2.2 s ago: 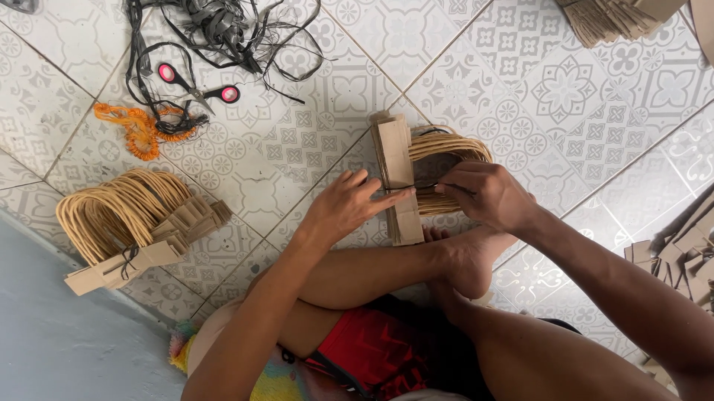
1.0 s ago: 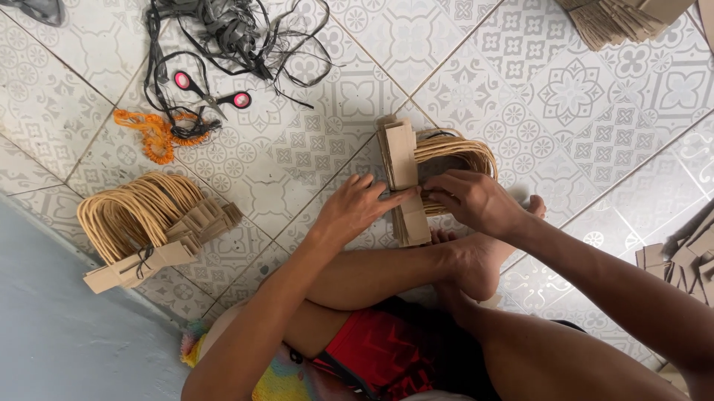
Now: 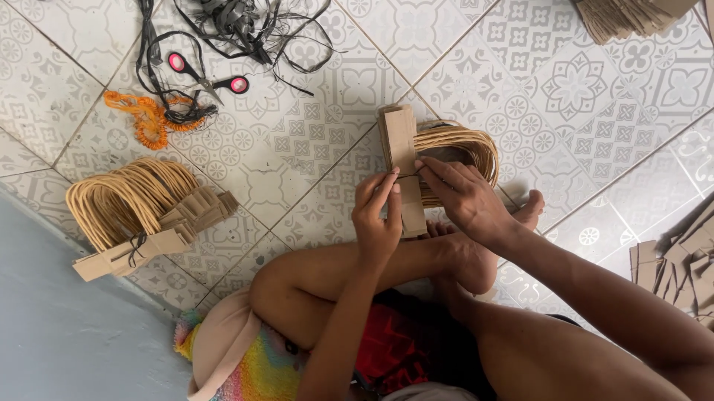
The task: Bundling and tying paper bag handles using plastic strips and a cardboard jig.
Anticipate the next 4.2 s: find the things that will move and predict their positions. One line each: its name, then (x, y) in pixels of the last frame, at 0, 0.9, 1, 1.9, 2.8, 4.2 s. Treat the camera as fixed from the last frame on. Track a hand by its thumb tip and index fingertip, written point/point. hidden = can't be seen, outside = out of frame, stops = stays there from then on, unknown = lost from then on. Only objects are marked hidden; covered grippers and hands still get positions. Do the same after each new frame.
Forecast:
left hand: (396, 185)/(404, 167) (397, 174)/(399, 174) (397, 174)/(398, 174) (389, 170)/(387, 169) (388, 184)/(395, 169) (384, 178)/(381, 178)
right hand: (439, 182)/(423, 169) (418, 172)/(416, 176) (421, 172)/(418, 176) (422, 172)/(419, 178) (417, 176)/(414, 178) (428, 180)/(424, 180)

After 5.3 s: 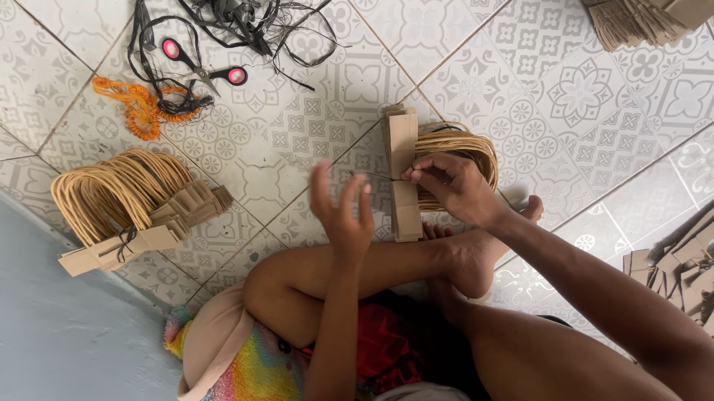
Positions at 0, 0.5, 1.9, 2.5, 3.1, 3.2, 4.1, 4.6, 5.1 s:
thin black tie string: (397, 179) (398, 176) (401, 169) (398, 175) (399, 172) (399, 173) (400, 176) (396, 181) (364, 182)
left hand: (359, 182)/(348, 172) (378, 183)/(385, 166) (397, 175)/(411, 164) (395, 176)/(396, 175) (397, 176)/(400, 173) (397, 178)/(401, 176) (391, 177)/(395, 172) (400, 184)/(397, 171) (344, 179)/(340, 181)
right hand: (413, 177)/(411, 178) (416, 174)/(414, 175) (408, 178)/(399, 169) (405, 170)/(403, 172) (405, 170)/(405, 179) (405, 171)/(404, 176) (413, 180)/(404, 177) (403, 190)/(393, 178) (411, 179)/(419, 168)

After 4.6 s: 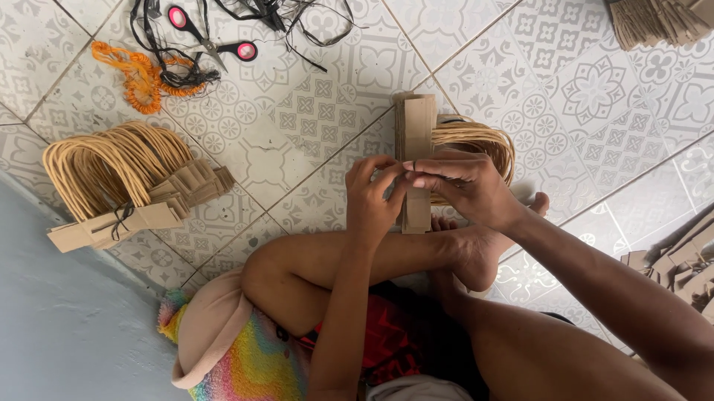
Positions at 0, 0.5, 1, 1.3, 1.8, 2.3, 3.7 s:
thin black tie string: (408, 170) (374, 171) (150, 73) outside (94, 14) stops
long black plastic strip: (308, 61) (308, 61) (308, 61) (308, 61) (298, 73) (284, 46) outside
left hand: (412, 175)/(409, 161) (353, 167)/(350, 168) (96, 61)/(89, 43) (46, 49)/(37, 33) (169, 62)/(154, 52) (279, 71)/(281, 49) (268, 28)/(264, 25)
right hand: (416, 181)/(406, 168) (425, 169)/(434, 158) (394, 89)/(400, 83) (340, 25)/(336, 19) (298, 42)/(297, 44) outside outside

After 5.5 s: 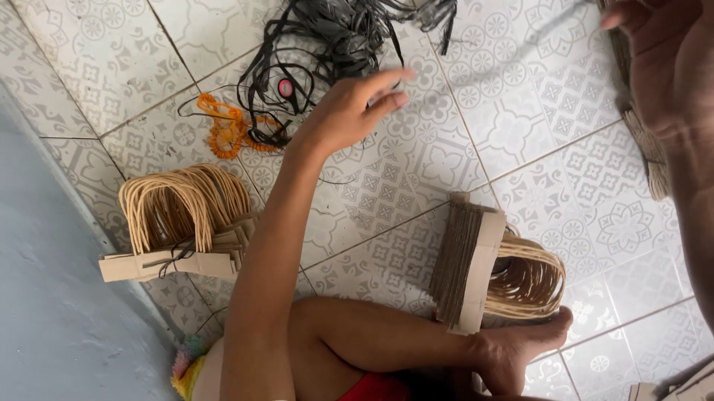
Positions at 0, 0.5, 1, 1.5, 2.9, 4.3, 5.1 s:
scissors with black and pink handles: (288, 95) (288, 95) (288, 95) (288, 95) (411, 164) (445, 130) (445, 130)
long black plastic strip: (496, 69) (423, 49) (385, 46) (372, 80) (370, 111) (401, 64) (405, 83)
tangled pile of black plastic strips: (344, 36) (344, 36) (344, 36) (344, 36) (344, 36) (344, 36) (310, 67)
orange coiled cord: (229, 128) (229, 128) (229, 128) (229, 128) (229, 128) (229, 128) (163, 137)
left hand: (406, 97)/(413, 56) (304, 93)/(302, 121) (268, 78)/(272, 102) (326, 114)/(324, 125) (333, 137)/(346, 136) (349, 156)/(354, 153) (288, 105)/(267, 105)

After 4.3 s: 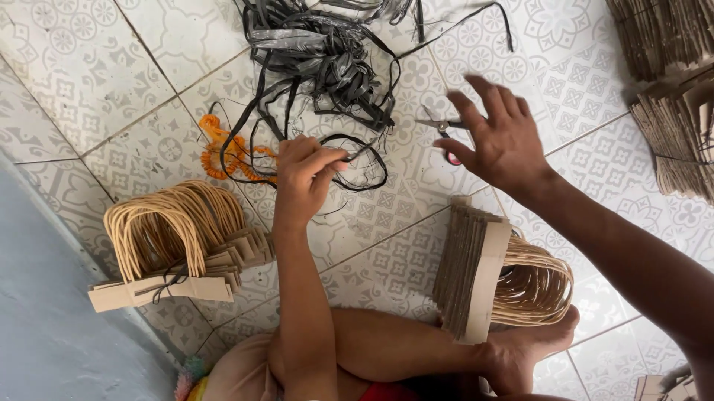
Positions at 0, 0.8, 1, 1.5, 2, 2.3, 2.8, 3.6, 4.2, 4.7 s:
long black plastic strip: (399, 58) (403, 75) (391, 65) (435, 80) (434, 74) (511, 56) (452, 97) (438, 72) (453, 128) (486, 131)
tangled pile of black plastic strips: (316, 58) (302, 59) (283, 60) stops
orange coiled cord: (226, 154) (147, 141) (97, 136) (101, 129) stops
left hand: (347, 157)/(352, 153) (280, 99)/(258, 100) (225, 90)/(206, 92) (221, 157)/(245, 90) (336, 86)/(340, 66) (488, 87)/(495, 28) (452, 82)/(457, 74) (174, 55)/(162, 38) (143, 132)/(128, 131) (459, 161)/(459, 145)
right hand: (436, 140)/(456, 107) (532, 53)/(544, 53) (561, 37)/(581, 41) (575, 28)/(586, 35) (567, 35)/(569, 43) (562, 42)/(566, 47) (533, 30)/outside (532, 53)/(529, 66) (551, 97)/(547, 100) (531, 94)/(524, 100)

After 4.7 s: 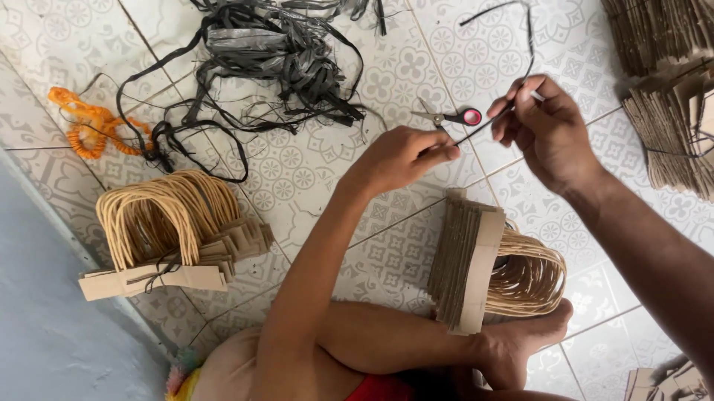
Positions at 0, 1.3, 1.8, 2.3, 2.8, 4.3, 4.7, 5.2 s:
scissors with black and pink handles: (443, 118) (448, 118) (482, 154) (532, 149) (489, 192) (430, 188) (544, 112) (604, 157)
long black plastic strip: (480, 128) (401, 105) (433, 116) (446, 116) (452, 116) (462, 144) (462, 150) (462, 150)
left hand: (453, 158)/(453, 143) (341, 151)/(319, 145) (347, 144)/(333, 133) (348, 153)/(350, 142) (356, 147)/(359, 143) (393, 167)/(379, 187) (349, 165)/(345, 174) (322, 158)/(323, 169)
right hand: (523, 92)/(516, 97) (461, 142)/(464, 116) (501, 151)/(495, 147) (545, 153)/(534, 144) (478, 204)/(471, 163) (434, 214)/(408, 199) (525, 118)/(531, 90) (563, 134)/(553, 98)

